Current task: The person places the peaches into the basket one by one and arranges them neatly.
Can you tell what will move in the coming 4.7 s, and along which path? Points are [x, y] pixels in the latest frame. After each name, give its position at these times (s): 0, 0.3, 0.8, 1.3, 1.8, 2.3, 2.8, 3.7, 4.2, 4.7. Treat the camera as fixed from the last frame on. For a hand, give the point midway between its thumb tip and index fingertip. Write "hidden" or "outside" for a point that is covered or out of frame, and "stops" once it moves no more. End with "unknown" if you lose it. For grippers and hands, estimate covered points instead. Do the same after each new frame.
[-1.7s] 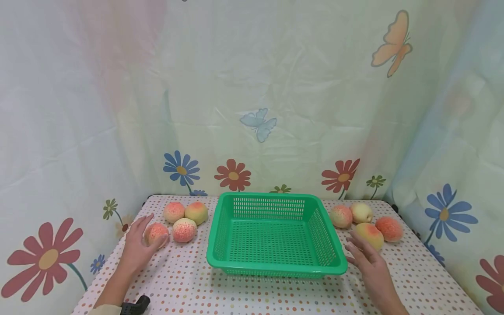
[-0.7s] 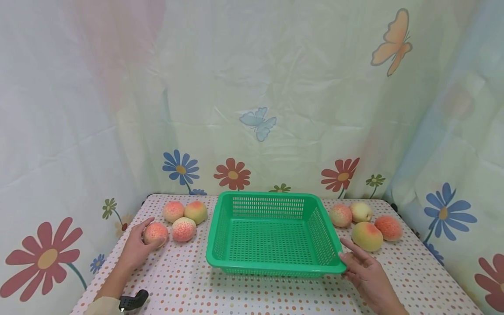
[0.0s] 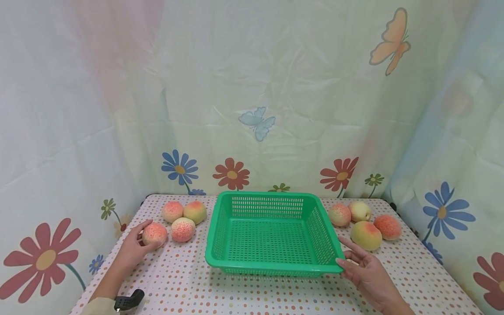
pink speckled peach: [155, 234] [155, 234] [155, 235] [155, 235] [155, 235] [155, 233] [156, 231] [167, 223] [176, 217] [191, 211]

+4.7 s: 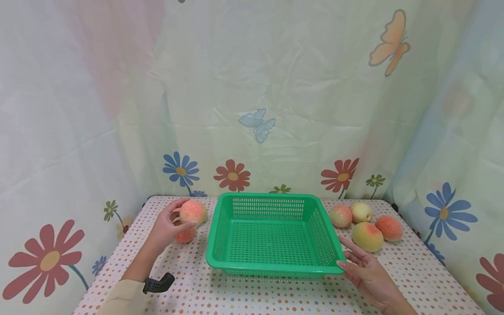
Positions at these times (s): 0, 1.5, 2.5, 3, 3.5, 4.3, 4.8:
pink speckled peach: [192, 213] [227, 198] [249, 196] [261, 198] [269, 201] [284, 208] [290, 213]
left hand: [204, 211] [239, 194] [261, 194] [273, 197] [282, 199] [296, 206] [301, 210]

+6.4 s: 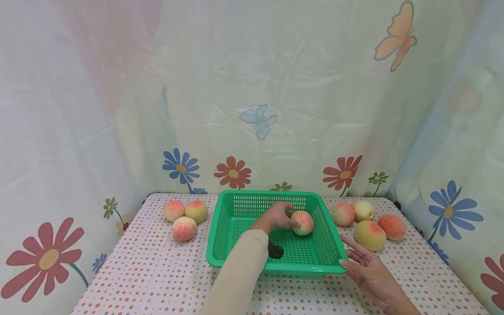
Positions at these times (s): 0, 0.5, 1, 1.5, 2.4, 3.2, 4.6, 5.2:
left hand: [309, 219] [308, 217] [304, 212] [300, 209] [289, 206] [263, 214] [210, 226] [195, 223]

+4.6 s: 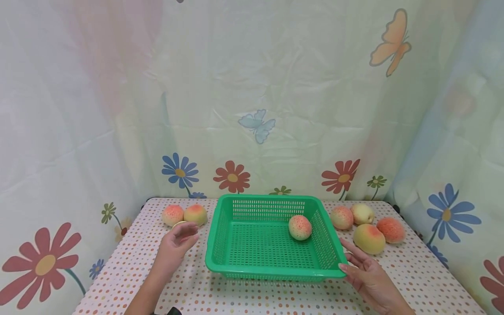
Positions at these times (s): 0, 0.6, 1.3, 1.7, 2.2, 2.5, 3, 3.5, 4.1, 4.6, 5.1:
left hand: [209, 230] [194, 227] [188, 225] [190, 227] [192, 227] [195, 227] [195, 228] [195, 229] [196, 228] [197, 227] [200, 224]

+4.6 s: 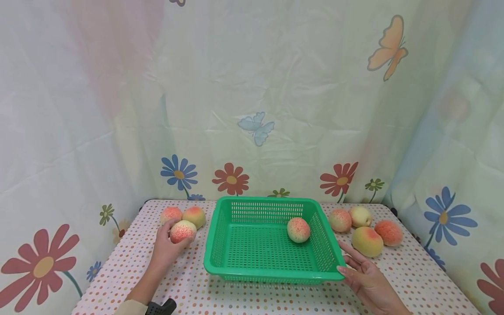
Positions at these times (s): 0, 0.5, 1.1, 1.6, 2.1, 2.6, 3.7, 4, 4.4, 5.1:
cream and red speckled peach: [184, 232] [184, 231] [188, 229] [192, 225] [198, 221] [209, 217] [233, 208] [238, 207] [243, 206] [254, 206]
left hand: [196, 229] [198, 226] [202, 224] [207, 221] [214, 217] [223, 213] [246, 204] [252, 202] [257, 201] [267, 200]

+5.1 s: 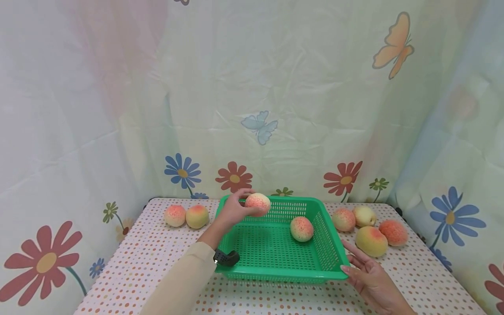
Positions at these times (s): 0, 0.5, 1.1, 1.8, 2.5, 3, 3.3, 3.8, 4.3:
cream and red speckled peach: [257, 205] [264, 207] [272, 212] [276, 217] [280, 222] stops
left hand: [270, 199] [277, 203] [284, 208] [288, 213] [291, 219] [291, 221] [290, 221] [288, 220] [286, 218]

